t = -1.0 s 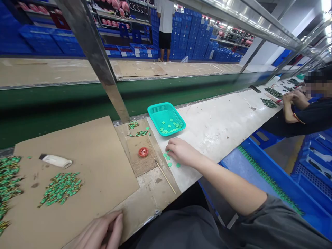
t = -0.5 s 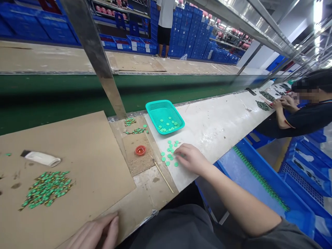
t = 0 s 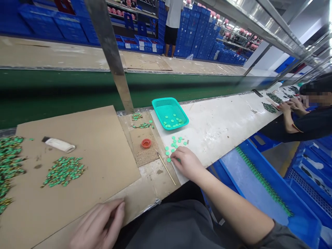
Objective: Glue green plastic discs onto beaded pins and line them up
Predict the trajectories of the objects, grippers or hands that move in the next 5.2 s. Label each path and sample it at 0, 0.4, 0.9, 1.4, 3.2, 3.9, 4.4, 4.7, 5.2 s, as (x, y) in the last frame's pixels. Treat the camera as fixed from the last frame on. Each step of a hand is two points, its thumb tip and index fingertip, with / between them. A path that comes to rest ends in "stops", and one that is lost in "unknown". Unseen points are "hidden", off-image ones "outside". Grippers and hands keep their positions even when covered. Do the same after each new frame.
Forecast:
thin wooden stick: (167, 168) (167, 168) (163, 162) (155, 228) hidden outside outside outside hidden
white-handled blade knife: (59, 144) (59, 144) (59, 144) (59, 144) (97, 219) (71, 247) outside outside outside
right hand: (172, 158)/(169, 160) (170, 162)/(166, 163) (160, 167)/(159, 169) (145, 219)/(150, 225) (88, 231)/(94, 234) outside outside outside outside

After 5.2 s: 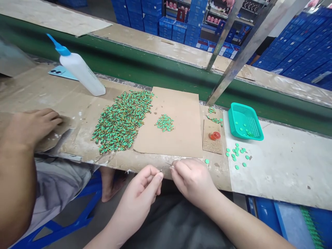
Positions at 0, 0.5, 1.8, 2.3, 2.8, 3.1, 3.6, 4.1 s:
thin wooden stick: hidden hidden (157, 175) (155, 178) (157, 174) (160, 175) (160, 176) (156, 158)
white-handled blade knife: (171, 166) (171, 167) (169, 173) (168, 173) (174, 166) (170, 174) (176, 164) (189, 161)
left hand: (167, 171)/(157, 189) (168, 171)/(157, 186) (162, 174)/(155, 186) (160, 174)/(155, 185) (162, 173)/(159, 182) (165, 176)/(163, 186) (166, 176)/(162, 186) (161, 158)/(158, 163)
right hand: (172, 168)/(175, 180) (172, 168)/(175, 181) (172, 170)/(174, 182) (172, 169)/(173, 183) (175, 167)/(176, 178) (171, 172)/(174, 182) (176, 166)/(177, 178) (189, 163)/(182, 165)

